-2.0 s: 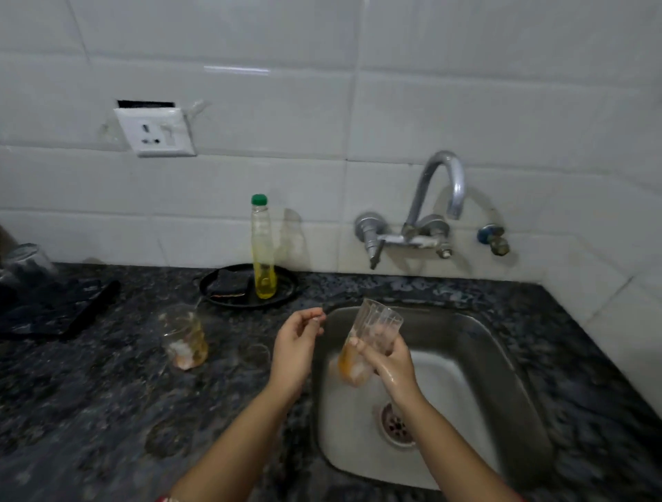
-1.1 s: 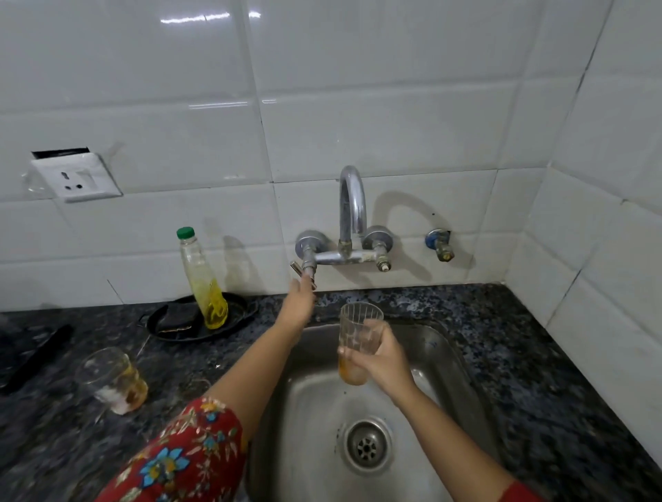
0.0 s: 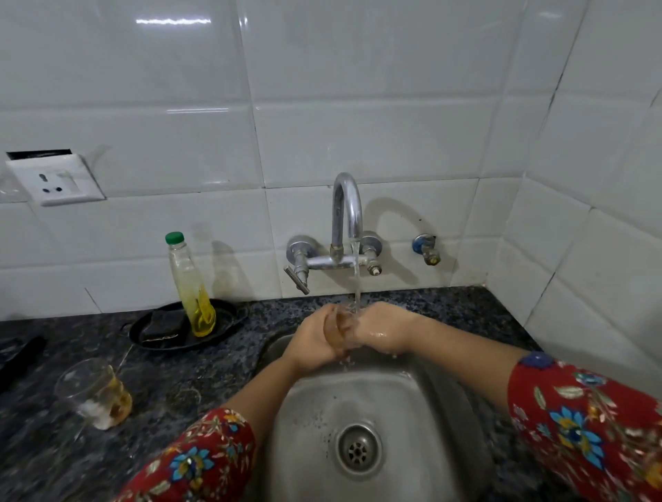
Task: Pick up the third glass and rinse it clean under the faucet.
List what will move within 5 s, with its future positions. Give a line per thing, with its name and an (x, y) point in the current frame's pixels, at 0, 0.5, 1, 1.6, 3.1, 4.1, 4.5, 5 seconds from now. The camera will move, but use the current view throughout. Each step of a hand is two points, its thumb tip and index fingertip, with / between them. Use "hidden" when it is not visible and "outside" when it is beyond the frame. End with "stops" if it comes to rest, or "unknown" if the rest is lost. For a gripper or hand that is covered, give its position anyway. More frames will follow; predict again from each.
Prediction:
tall ribbed drinking glass: (339, 328) (347, 329) (340, 336) (352, 332) (303, 391) (348, 337) (347, 334) (344, 333)
left hand: (356, 347)/(348, 318) (362, 350)/(361, 320) (362, 347)/(351, 325) (370, 350)/(363, 323) (304, 392)/(329, 361) (363, 357)/(362, 327) (358, 354)/(356, 325) (367, 343)/(346, 321)
right hand: (365, 335)/(358, 337) (367, 334)/(362, 345) (358, 351)/(354, 355) (379, 343)/(366, 345) (358, 405)/(343, 396) (367, 349)/(363, 357) (366, 351)/(359, 358) (336, 299)/(344, 330)

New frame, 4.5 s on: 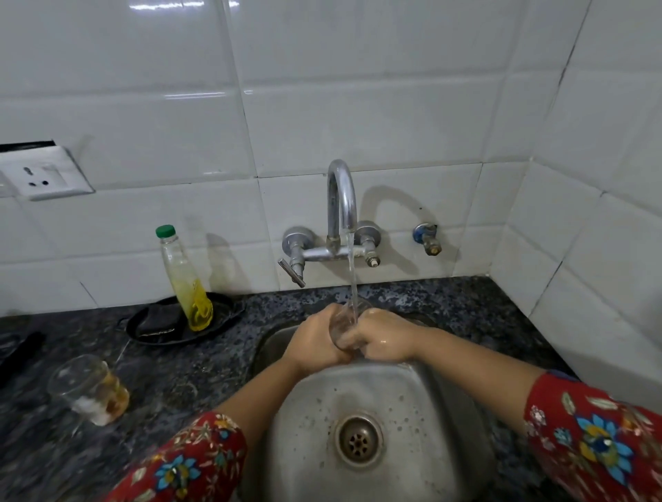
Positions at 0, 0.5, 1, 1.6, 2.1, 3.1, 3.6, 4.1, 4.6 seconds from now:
tall ribbed drinking glass: (343, 328) (339, 327) (334, 378) (351, 340) (339, 332) (335, 333) (329, 344) (341, 351) (337, 332)
left hand: (354, 349)/(352, 319) (364, 338)/(343, 315) (317, 404)/(318, 361) (360, 370)/(348, 340) (354, 350)/(343, 329) (364, 340)/(351, 318) (361, 344)/(361, 322) (339, 322)/(362, 326) (343, 300)/(341, 323)
right hand: (363, 345)/(356, 353) (331, 293)/(340, 324) (355, 358)/(344, 374) (353, 301)/(348, 330) (344, 300)/(337, 320) (350, 292)/(341, 315) (349, 294)/(343, 318) (341, 322)/(334, 320) (373, 351)/(351, 301)

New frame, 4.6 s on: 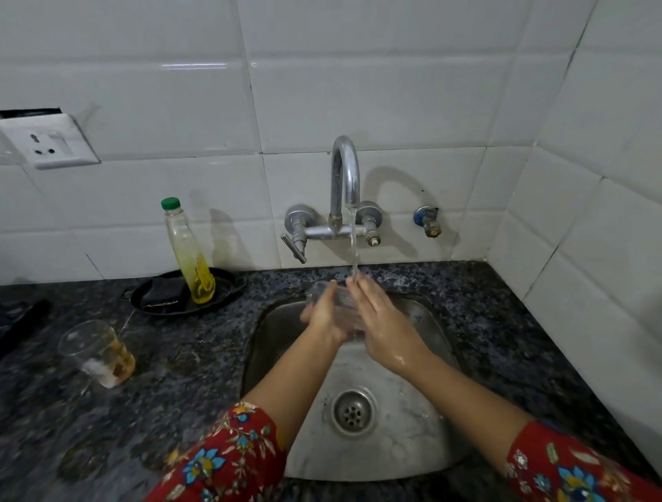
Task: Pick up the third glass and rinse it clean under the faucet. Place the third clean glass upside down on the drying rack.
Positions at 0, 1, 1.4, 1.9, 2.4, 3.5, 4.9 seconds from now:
tall ribbed drinking glass: (337, 306) (360, 333) (347, 317) (363, 332) (373, 339) (255, 310) outside
left hand: (344, 276)/(341, 299) (370, 295)/(376, 299) (317, 271)/(302, 254) (322, 259)/(297, 224) (333, 334)/(342, 344) (191, 294)/(200, 284) outside
right hand: (371, 325)/(351, 276) (350, 347)/(337, 347) (328, 338)/(339, 304) (345, 352)/(357, 319) (375, 354)/(390, 321) (262, 303)/(262, 304) outside

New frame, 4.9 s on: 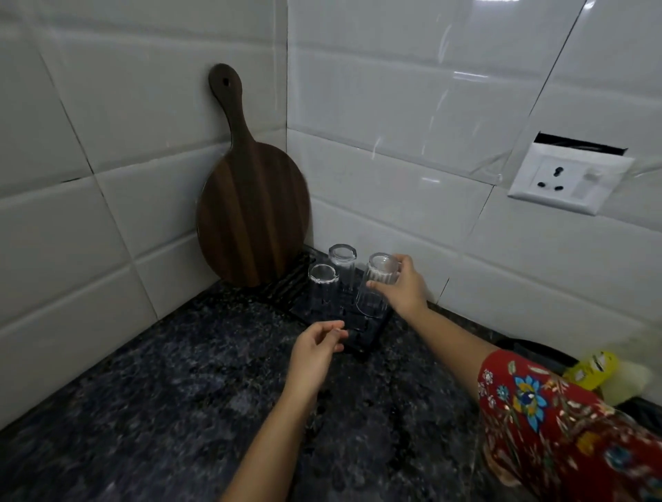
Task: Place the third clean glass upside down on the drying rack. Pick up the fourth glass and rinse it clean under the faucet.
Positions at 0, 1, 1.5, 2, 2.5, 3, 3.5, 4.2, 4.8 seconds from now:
clear drinking glass: (496, 464) (496, 464) (526, 447) outside outside outside outside outside outside
left hand: (337, 328)/(345, 324) (473, 428)/(486, 422) (502, 467)/(515, 463) outside outside outside outside outside outside
right hand: (366, 283)/(391, 260) (591, 455)/(579, 446) (502, 452)/(534, 429) outside outside outside outside outside outside

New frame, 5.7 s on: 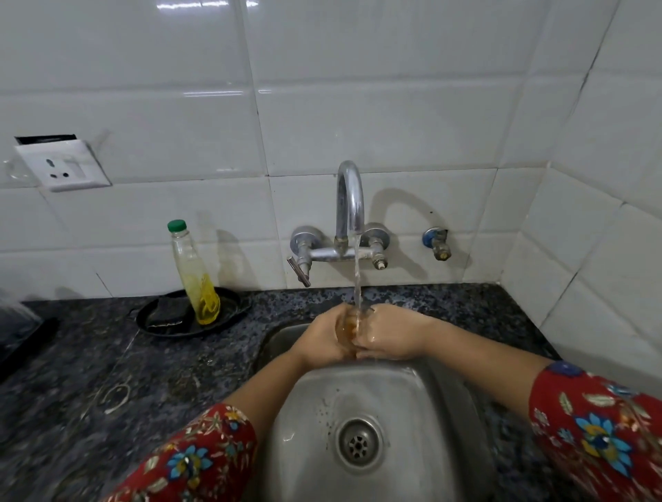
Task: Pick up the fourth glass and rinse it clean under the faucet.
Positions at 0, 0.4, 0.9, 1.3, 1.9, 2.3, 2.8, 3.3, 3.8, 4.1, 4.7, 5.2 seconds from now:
clear drinking glass: (352, 328) (348, 329) (319, 368) (333, 348) (340, 324) (341, 325) (345, 329) (340, 362) (344, 352) (342, 320) (346, 330) (344, 338)
left hand: (365, 346)/(359, 318) (368, 345)/(362, 324) (311, 369)/(327, 337) (332, 376)/(331, 340) (350, 348)/(346, 317) (361, 335)/(357, 317) (369, 343)/(355, 320) (334, 391)/(325, 353) (361, 370)/(365, 355) (362, 339)/(350, 309) (367, 344)/(366, 334) (373, 334)/(362, 289)
right hand: (355, 349)/(362, 341) (344, 349)/(357, 343) (359, 361)/(341, 365) (354, 367)/(340, 344) (355, 335)/(345, 337) (338, 336)/(351, 333) (338, 305)/(349, 329) (352, 339)/(341, 363) (367, 326)/(360, 349) (346, 286)/(346, 313) (360, 284)/(355, 310) (350, 276)/(349, 310)

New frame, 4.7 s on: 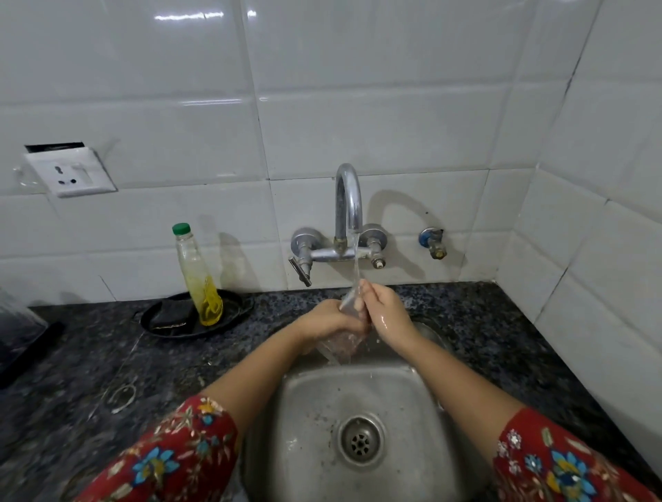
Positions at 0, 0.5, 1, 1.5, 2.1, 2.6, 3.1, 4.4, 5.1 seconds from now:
clear drinking glass: (346, 326) (345, 333) (340, 330) (341, 304) (358, 337) (364, 349) (336, 322) (365, 341) (366, 338)
left hand: (367, 338)/(366, 329) (372, 329)/(361, 287) (333, 299)/(360, 304) (362, 296)/(327, 289) (373, 312)/(370, 313) (374, 310)/(370, 312) (319, 316)/(345, 339) (313, 258)/(288, 250) (322, 259)/(301, 248)
right hand: (359, 281)/(355, 306) (350, 274)/(349, 306) (352, 339)/(340, 300) (343, 338)/(347, 331) (342, 365)/(345, 347) (348, 357)/(353, 341) (314, 313)/(342, 292) (341, 367)/(354, 334) (345, 360)/(366, 333)

